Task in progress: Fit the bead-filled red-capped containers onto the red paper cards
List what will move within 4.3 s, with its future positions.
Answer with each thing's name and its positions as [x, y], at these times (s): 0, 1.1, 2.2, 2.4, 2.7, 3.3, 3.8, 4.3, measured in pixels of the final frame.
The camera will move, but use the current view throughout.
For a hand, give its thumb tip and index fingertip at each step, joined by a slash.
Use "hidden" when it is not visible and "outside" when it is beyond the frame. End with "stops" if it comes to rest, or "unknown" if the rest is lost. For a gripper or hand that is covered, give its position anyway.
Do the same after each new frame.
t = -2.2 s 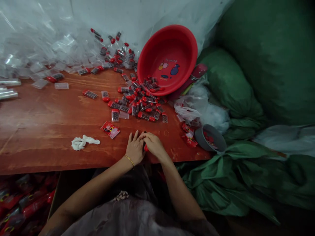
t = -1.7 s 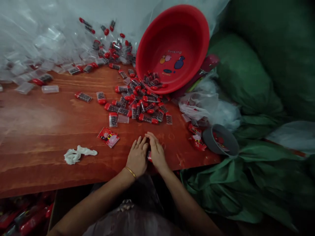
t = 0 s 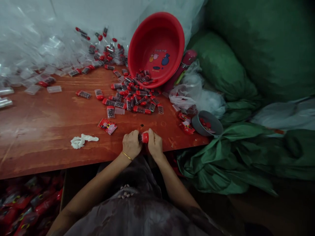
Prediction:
clear bead-filled container: [140, 138] [145, 144] [140, 139] [143, 141] [142, 141] [138, 142] [134, 140] [132, 140]
red plastic cap: [145, 138] [148, 139] [142, 134] [145, 136] [144, 137] [139, 139] [135, 133] [134, 138]
left hand: [139, 138]/[139, 136] [147, 146]/[146, 148] [138, 141]/[137, 135] [149, 143]/[149, 143] [147, 143]/[145, 141] [142, 144]/[144, 137] [137, 140]/[140, 136] [135, 143]/[138, 137]
right hand: [150, 130]/[141, 134] [146, 146]/[145, 137] [135, 143]/[140, 128] [136, 151]/[140, 132] [136, 151]/[141, 133] [131, 151]/[137, 135] [132, 148]/[136, 128] [131, 147]/[134, 128]

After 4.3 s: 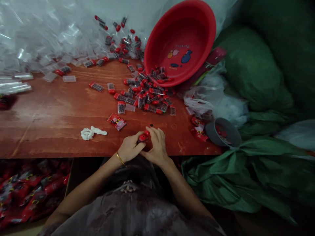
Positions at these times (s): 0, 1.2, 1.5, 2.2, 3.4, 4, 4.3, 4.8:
clear bead-filled container: [140, 140] [144, 139] [145, 140] [142, 137] [154, 135] [148, 133] [146, 135] [145, 135]
red plastic cap: [143, 137] [147, 134] [149, 132] [144, 132] [148, 136] [144, 137] [144, 136] [141, 132]
left hand: [144, 143]/[147, 137] [150, 144]/[146, 124] [157, 147]/[152, 123] [145, 140]/[149, 124] [145, 138]/[148, 131] [140, 139]/[140, 128] [141, 137]/[142, 131] [141, 135]/[141, 130]
right hand: [139, 147]/[145, 128] [144, 143]/[145, 129] [144, 143]/[146, 131] [138, 141]/[142, 133] [147, 132]/[150, 133] [143, 133]/[146, 133] [146, 129]/[147, 132] [148, 130]/[144, 131]

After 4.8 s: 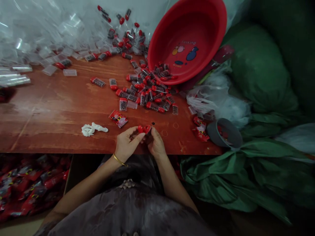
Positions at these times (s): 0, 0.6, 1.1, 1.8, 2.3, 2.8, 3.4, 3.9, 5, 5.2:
clear bead-filled container: [147, 133] [145, 132] hidden hidden hidden [142, 128] hidden hidden hidden hidden
red plastic cap: [144, 130] [144, 129] hidden hidden [146, 128] [145, 124] [146, 135] [146, 135] [153, 134] [149, 137]
left hand: [144, 133]/[143, 128] [141, 132]/[142, 127] [144, 133]/[146, 132] [144, 131]/[147, 133] [146, 131]/[148, 127] [145, 131]/[147, 126] [145, 136]/[148, 135] [146, 134]/[149, 134] [150, 141]/[150, 138] [150, 144]/[148, 142]
right hand: [151, 129]/[146, 129] [150, 127]/[144, 122] [142, 110]/[137, 121] [140, 112]/[138, 126] [149, 107]/[138, 121] [152, 119]/[146, 119] [142, 119]/[139, 126] [143, 119]/[137, 127] [145, 135]/[148, 132] [144, 136]/[149, 138]

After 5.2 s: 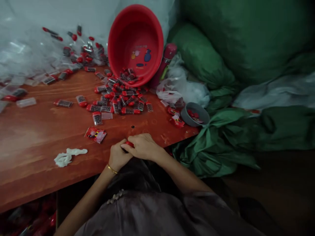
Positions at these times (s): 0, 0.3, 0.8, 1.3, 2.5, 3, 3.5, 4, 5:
clear bead-filled container: hidden hidden [130, 143] [125, 141] [125, 140] [133, 140] [133, 137] [133, 142] [126, 140]
red plastic cap: [129, 144] [131, 143] [145, 133] [158, 125] [169, 125] [155, 129] [139, 135] [141, 139] [138, 141]
left hand: [133, 150]/[131, 149] [133, 146]/[128, 150] [136, 142]/[133, 144] [134, 138]/[129, 140] [134, 138]/[127, 137] [142, 139]/[137, 140] [142, 137]/[137, 138] [136, 142]/[136, 142] [136, 140]/[130, 140]
right hand: [123, 145]/[130, 145] [124, 142]/[132, 146] [133, 119]/[137, 130] [161, 117]/[153, 123] [167, 127]/[170, 122] [156, 133]/[156, 125] [145, 139]/[140, 135] [142, 143]/[139, 134] [143, 125]/[134, 122]

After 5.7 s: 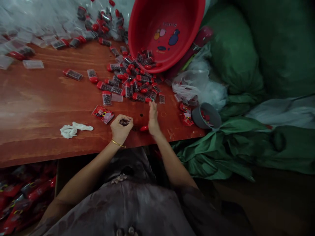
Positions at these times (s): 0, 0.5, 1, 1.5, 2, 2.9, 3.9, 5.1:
clear bead-filled container: [124, 122] [126, 122] [128, 123] [128, 122] [127, 122] [130, 122] [131, 122] [149, 122]
red plastic cap: [144, 128] [147, 127] [228, 111] hidden hidden hidden hidden hidden
left hand: [133, 120]/[129, 122] [134, 120]/[130, 122] [138, 120]/[131, 122] [140, 120]/[130, 120] [139, 121]/[129, 121] [143, 122]/[132, 121] [145, 122]/[132, 121] [144, 114]/[145, 114]
right hand: [151, 111]/[149, 101] [146, 128]/[145, 124] [228, 110]/[222, 110] [219, 110]/[217, 111] [206, 110]/[207, 107] [246, 100]/[231, 102] [205, 109]/[202, 107] [151, 125]/[150, 114]

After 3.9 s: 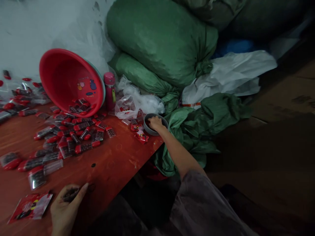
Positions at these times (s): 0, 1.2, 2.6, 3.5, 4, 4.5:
clear bead-filled container: [71, 195] [92, 181] hidden hidden hidden hidden
red printed paper card: [31, 207] [31, 207] [31, 207] [31, 207] [33, 209] [26, 215]
left hand: [88, 184]/[79, 187] [78, 179]/[92, 168] outside outside outside outside
right hand: [150, 123]/[148, 122] [92, 186]/[88, 172] [95, 157]/[98, 149] outside [36, 206]/[45, 193] [29, 210]/[33, 205]

